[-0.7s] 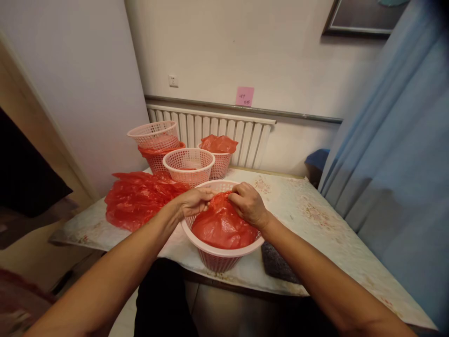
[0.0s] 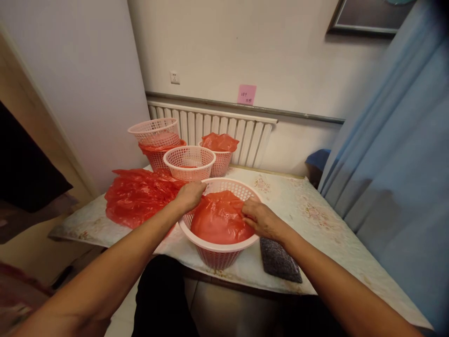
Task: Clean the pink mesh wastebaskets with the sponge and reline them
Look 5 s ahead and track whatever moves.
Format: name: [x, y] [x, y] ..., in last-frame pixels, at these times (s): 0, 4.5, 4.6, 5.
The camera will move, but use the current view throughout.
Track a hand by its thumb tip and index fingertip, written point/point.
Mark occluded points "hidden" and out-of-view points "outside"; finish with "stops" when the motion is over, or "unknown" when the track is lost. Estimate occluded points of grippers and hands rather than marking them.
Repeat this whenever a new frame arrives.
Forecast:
pink mesh wastebasket: [220, 229] hidden [258, 238] [246, 241]
filled red plastic bag: [220, 218] [231, 172] [232, 171] [245, 170]
left hand: [202, 196]/[205, 194] [228, 168]/[223, 162] [230, 173]/[225, 168] [213, 191]/[219, 190]

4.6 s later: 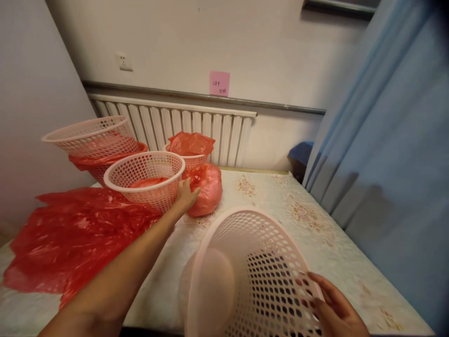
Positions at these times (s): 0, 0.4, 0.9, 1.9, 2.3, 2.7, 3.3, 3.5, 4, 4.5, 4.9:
pink mesh wastebasket: [246, 279] outside [201, 305] [198, 289] [213, 309] [221, 311] [230, 324] [235, 320] outside outside outside
filled red plastic bag: [203, 190] [193, 254] stops
gray scouring sponge: hidden hidden hidden [287, 289] [307, 274] [300, 275] [302, 269] [301, 255] [267, 226] [175, 324] [226, 235]
left hand: [202, 188]/[197, 181] [154, 256]/[175, 237] [145, 285]/[148, 245] [147, 331]/[155, 296] [154, 320]/[149, 274] [163, 311]/[164, 267] [173, 328]/[181, 273] [174, 332]/[184, 273] outside/[194, 277] [188, 336]/[194, 312] outside/[178, 281]
right hand: [310, 294]/[308, 276] [301, 303]/[298, 276] [279, 266]/[274, 242] [274, 290]/[270, 281] [316, 296]/[311, 280] [318, 292]/[310, 279] [301, 283]/[298, 258] [302, 271]/[300, 245] [283, 249]/[270, 219] outside [249, 245]/[231, 228]

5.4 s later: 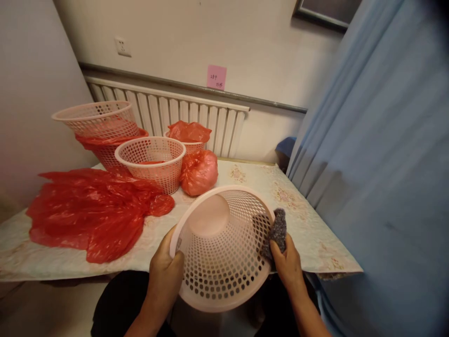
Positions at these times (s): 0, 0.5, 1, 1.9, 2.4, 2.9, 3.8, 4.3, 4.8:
pink mesh wastebasket: [221, 245] [215, 257] [204, 266] [204, 260] [201, 258] [194, 262] [204, 243] [207, 240] [211, 244]
gray scouring sponge: [276, 233] [257, 203] [201, 197] [258, 230] [239, 197] [227, 196] [229, 223] [230, 239] [193, 235]
left hand: [184, 248]/[182, 221] [175, 238]/[175, 219] [186, 217]/[195, 215] [177, 230]/[187, 211] [175, 221]/[185, 205] [176, 216]/[195, 200] [174, 224]/[178, 204] [182, 224]/[183, 206] [187, 227]/[189, 208]
right hand: [273, 238]/[275, 227] [262, 216]/[255, 201] [223, 206]/[210, 192] [255, 239]/[257, 228] [245, 210]/[240, 195] [237, 210]/[231, 192] unknown

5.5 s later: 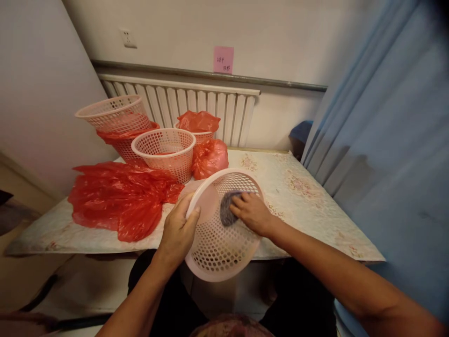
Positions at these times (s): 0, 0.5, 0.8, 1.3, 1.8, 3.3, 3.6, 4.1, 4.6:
pink mesh wastebasket: [220, 223] [223, 221] [224, 221] [222, 220] [220, 218] [224, 230] [225, 236] [231, 228] [228, 221]
gray scouring sponge: [231, 209] [210, 234] [203, 244] [220, 200] [207, 231] [202, 258] [215, 256] [227, 220] [203, 240]
left hand: [200, 205]/[203, 189] [201, 208]/[205, 191] [200, 211]/[201, 195] [200, 214]/[203, 197] [194, 211]/[196, 195] [208, 207]/[214, 190] [218, 218]/[225, 202] [200, 244]/[192, 219] [193, 235]/[188, 213]
right hand: [234, 213]/[234, 211] [222, 242]/[213, 240] [198, 230]/[193, 223] [227, 193]/[225, 186] [215, 236]/[212, 236] [208, 255]/[193, 247] [215, 239]/[204, 226] [235, 207]/[234, 191] [207, 252]/[196, 234]

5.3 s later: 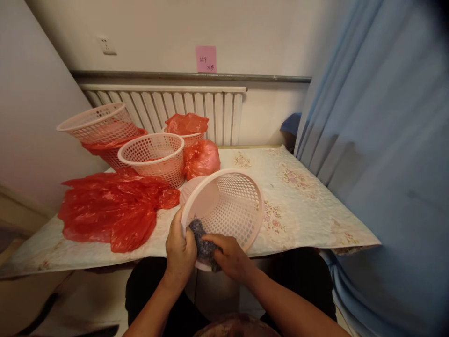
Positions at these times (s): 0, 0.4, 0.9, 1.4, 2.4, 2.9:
pink mesh wastebasket: [220, 217] [220, 212] [221, 217] [209, 206] [216, 218] [214, 219]
gray scouring sponge: [203, 242] [203, 246] [211, 250] [198, 245] [211, 245] [230, 228]
left hand: [187, 227]/[184, 204] [189, 224]/[188, 202] [190, 219]/[192, 195] [187, 227]/[176, 206] [189, 228]/[188, 204] [187, 230]/[187, 203]
right hand: [217, 254]/[199, 242] [209, 273]/[199, 243] [220, 274]/[209, 251] [200, 272]/[194, 247] [220, 260]/[205, 250] [234, 242]/[233, 241]

